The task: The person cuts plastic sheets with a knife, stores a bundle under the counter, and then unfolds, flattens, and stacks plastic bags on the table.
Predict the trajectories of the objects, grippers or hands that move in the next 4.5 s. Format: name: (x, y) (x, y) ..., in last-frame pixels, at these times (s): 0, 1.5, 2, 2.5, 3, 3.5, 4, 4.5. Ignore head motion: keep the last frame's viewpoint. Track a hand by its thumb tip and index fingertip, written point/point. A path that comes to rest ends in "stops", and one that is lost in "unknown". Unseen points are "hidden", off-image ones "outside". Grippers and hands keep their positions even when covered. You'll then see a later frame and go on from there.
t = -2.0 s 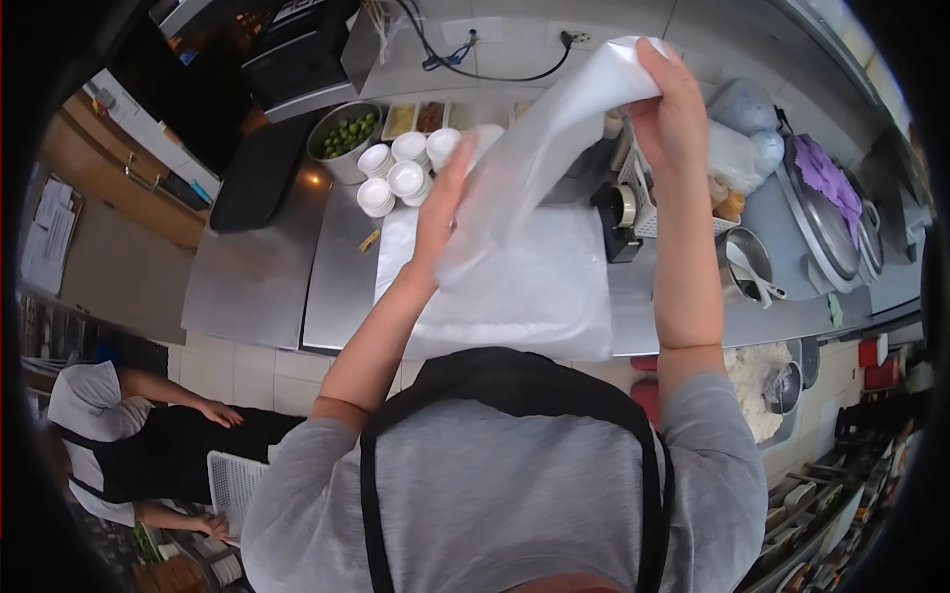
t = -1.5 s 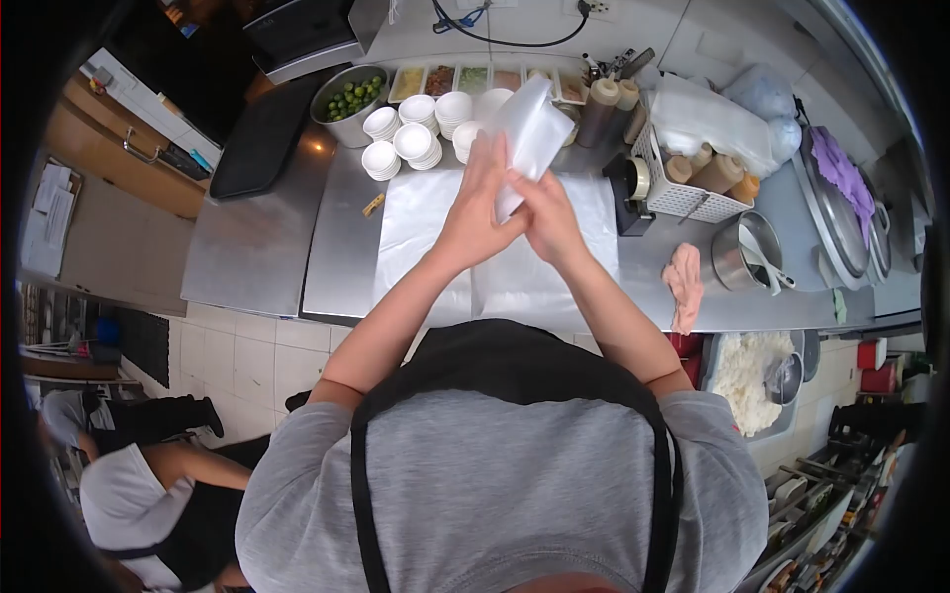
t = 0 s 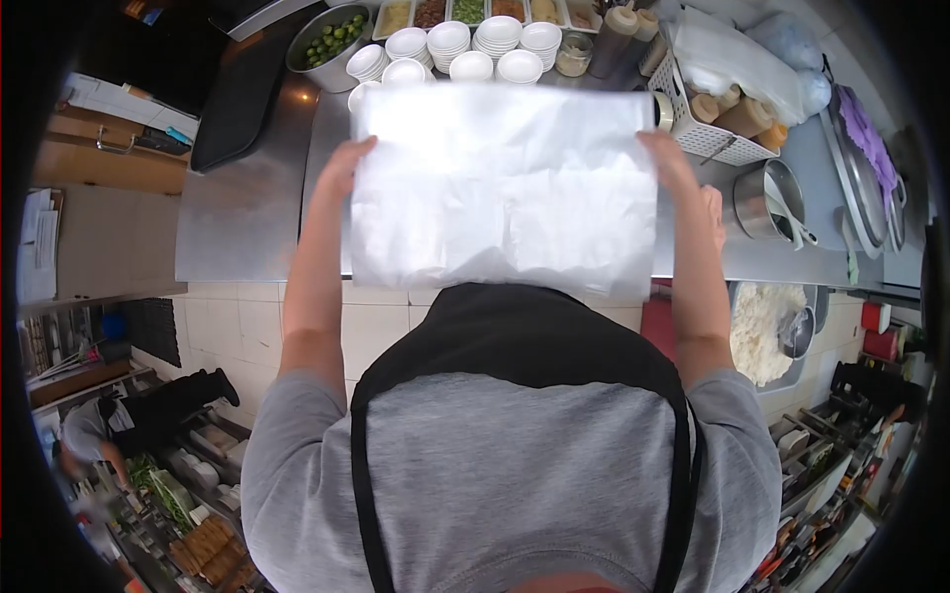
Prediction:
translucent plastic bag: (505, 185) (539, 183) stops
translucent plastic bag: hidden hidden (750, 64) (743, 58) outside (509, 113) (509, 127) (517, 163)
left hand: (378, 135)/(386, 141) (427, 183)/(406, 156) (417, 171)/(385, 147) (441, 172)/(424, 150) (528, 86)/(469, 30) (450, 121)/(458, 116) (477, 125)/(499, 129) (491, 121)/(498, 119)
right hand: (637, 129)/(632, 129) (592, 190)/(623, 168) (803, 99)/(811, 100) (799, 58)/(801, 57) unknown

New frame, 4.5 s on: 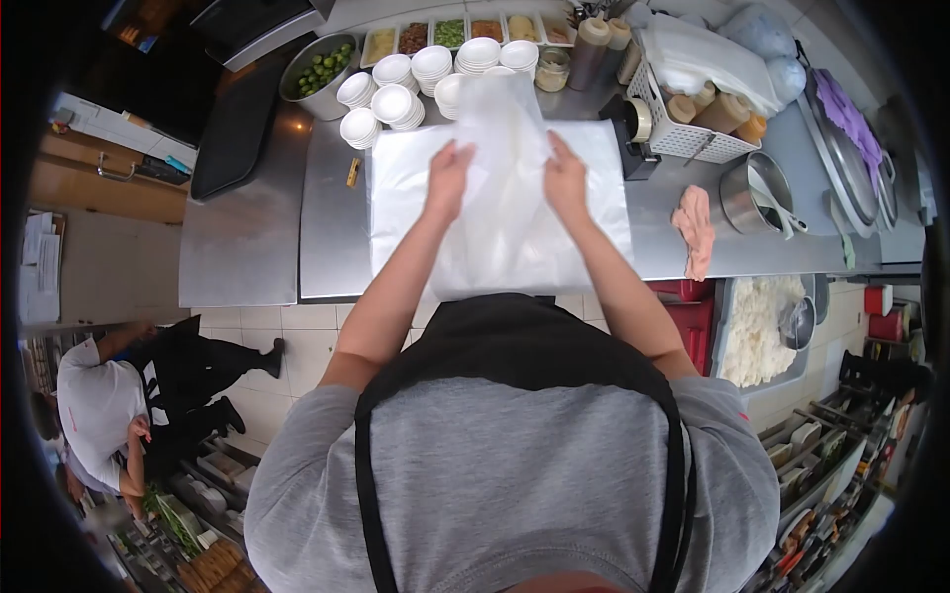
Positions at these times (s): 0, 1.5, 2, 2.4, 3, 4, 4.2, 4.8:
translucent plastic bag: (502, 178) (500, 208) (511, 205) (511, 205) (491, 207) hidden hidden hidden
stack of translucent plastic bags: (502, 245) (502, 245) (502, 245) (502, 245) (489, 208) (480, 204) (496, 205) (589, 218)
left hand: (473, 140)/(480, 137) (381, 173)/(368, 164) (507, 189)/(495, 155) (456, 172)/(436, 143) (395, 216)/(362, 210) (419, 214)/(412, 183) (431, 207)/(423, 175) (624, 212)/(589, 171)
right hand: (551, 157)/(552, 126) (612, 175)/(622, 168) (540, 196)/(563, 168) (610, 205)/(635, 187) (547, 222)/(553, 196) (486, 146)/(500, 131) (494, 203)/(495, 190) (646, 187)/(617, 191)

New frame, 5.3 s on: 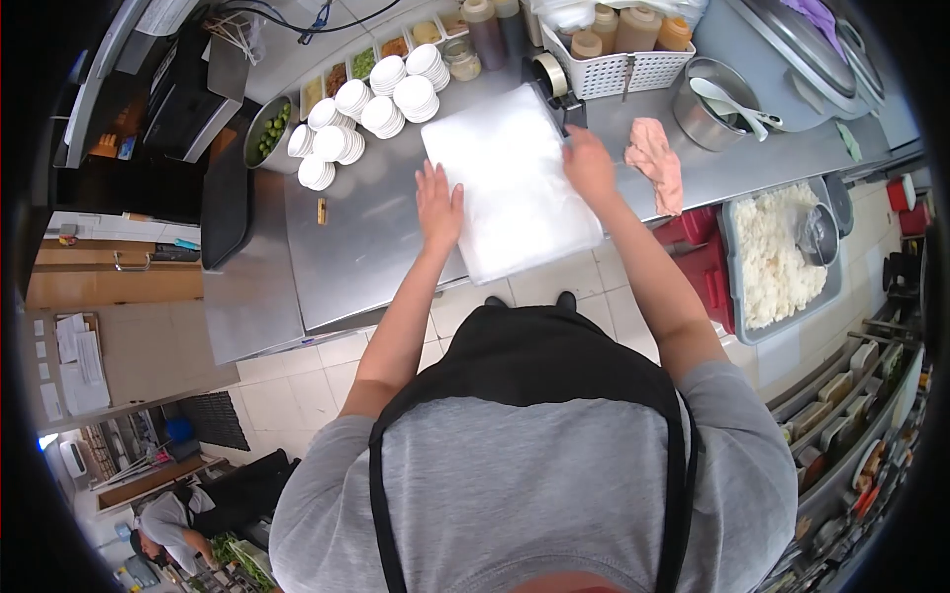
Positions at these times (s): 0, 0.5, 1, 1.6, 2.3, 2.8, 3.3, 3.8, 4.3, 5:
stack of translucent plastic bags: (512, 181) (503, 177) (504, 179) (502, 206) (505, 199) (503, 163) (502, 172) (501, 172) (497, 174) (488, 180)
right hand: (562, 151)/(573, 129) (519, 177)/(533, 145) (536, 271)/(516, 230) (506, 267)/(494, 247) (582, 230)/(549, 201) (555, 186)/(556, 187) (552, 179)/(562, 181) (553, 170)/(561, 178) (555, 163)/(566, 145) (494, 163)/(505, 136)

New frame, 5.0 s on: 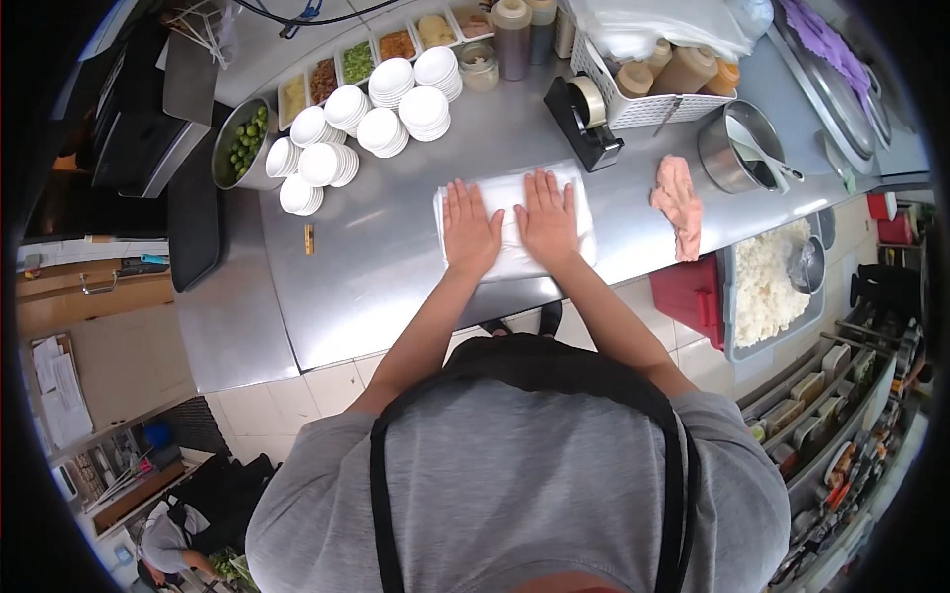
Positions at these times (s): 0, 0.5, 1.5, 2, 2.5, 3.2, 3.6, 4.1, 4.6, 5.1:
stack of translucent plastic bags: (512, 222) (509, 229) (327, 325) (244, 476) (210, 399) (287, 291) (291, 302) stops
yellow utility knife: (309, 239) (309, 239) (309, 239) (327, 240) (345, 241) (505, 118) (529, 98) stops
translucent plastic bag: hidden hidden hidden hidden hidden hidden (645, 2) (650, 5) (648, 2) outside
left hand: (500, 207)/(471, 181) (464, 211)/(432, 189) (307, 338)/(307, 327) (243, 498)/(240, 495) (216, 421)/(216, 412) (299, 322)/(303, 311) (281, 357)/(280, 351) (267, 344)/(265, 335) (277, 329)/(283, 319) (295, 303)/(301, 297)
right hand: (520, 203)/(532, 172) (559, 198)/(576, 169) (521, 222)/(547, 186) (342, 412)/(326, 405) (341, 248)/(332, 246) (503, 116)/(500, 105) (697, 7)/outside (717, 9)/(726, 5) outside outside

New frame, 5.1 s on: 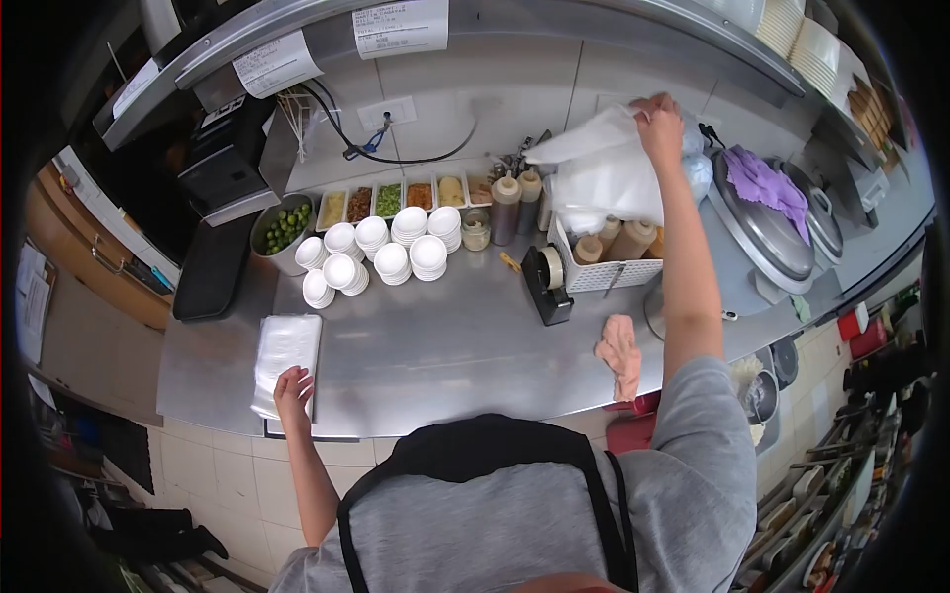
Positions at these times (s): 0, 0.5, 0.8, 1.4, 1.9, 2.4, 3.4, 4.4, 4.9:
translucent plastic bag: (601, 156) (426, 202) (404, 320) (374, 367) (370, 363) (392, 386) (438, 399) stops
translucent plastic bag: hidden hidden hidden hidden hidden hidden (618, 195) (519, 260) (426, 338)
left hand: (293, 365)/(298, 364) (388, 322)/(363, 277) (349, 301)/(367, 286) (367, 316)/(385, 311) (401, 329)/(406, 329) (303, 334)/(312, 327) (286, 339)/(284, 330) (404, 279)/(407, 266) (401, 312)/(416, 305)
right hand: (643, 107)/(639, 95) (542, 81)/(540, 75) (454, 190)/(461, 168) (394, 331)/(403, 296) (401, 336)/(409, 301) (529, 306)/(518, 292) (618, 223)/(621, 214) (550, 183)/(545, 175) (467, 293)/(462, 297)

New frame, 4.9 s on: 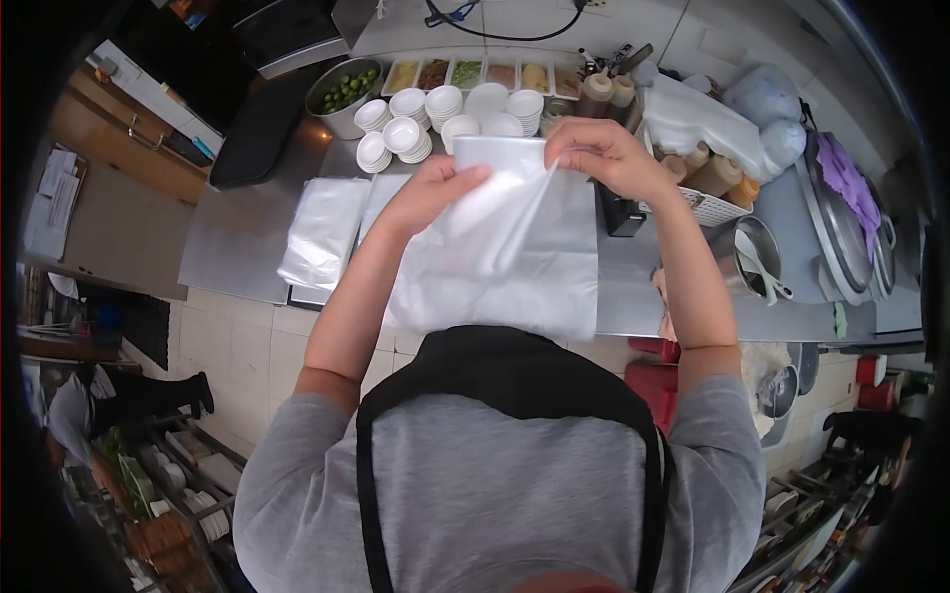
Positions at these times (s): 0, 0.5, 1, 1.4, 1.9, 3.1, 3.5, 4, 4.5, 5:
translucent plastic bag: (502, 200) (428, 151) (416, 174) (411, 155) (468, 141) (449, 174) (456, 172) (468, 186) (449, 160) (461, 251)
left hand: (479, 166)/(493, 166) (366, 76)/(380, 82) (381, 81)/(400, 82) (372, 74)/(392, 69) (427, 116)/(449, 115) (446, 158)/(465, 163) (447, 167)/(467, 170) (369, 136)/(380, 130) (279, 145)/(293, 135) (351, 181)/(357, 183)
right hand: (561, 159)/(554, 162) (536, 177)/(527, 135) (488, 202)/(498, 160) (444, 249)/(450, 197) (499, 173)/(504, 120) (457, 179)/(477, 136) (474, 183)/(478, 145) (565, 127)/(564, 106) (630, 131)/(627, 117) (577, 202)/(574, 198)

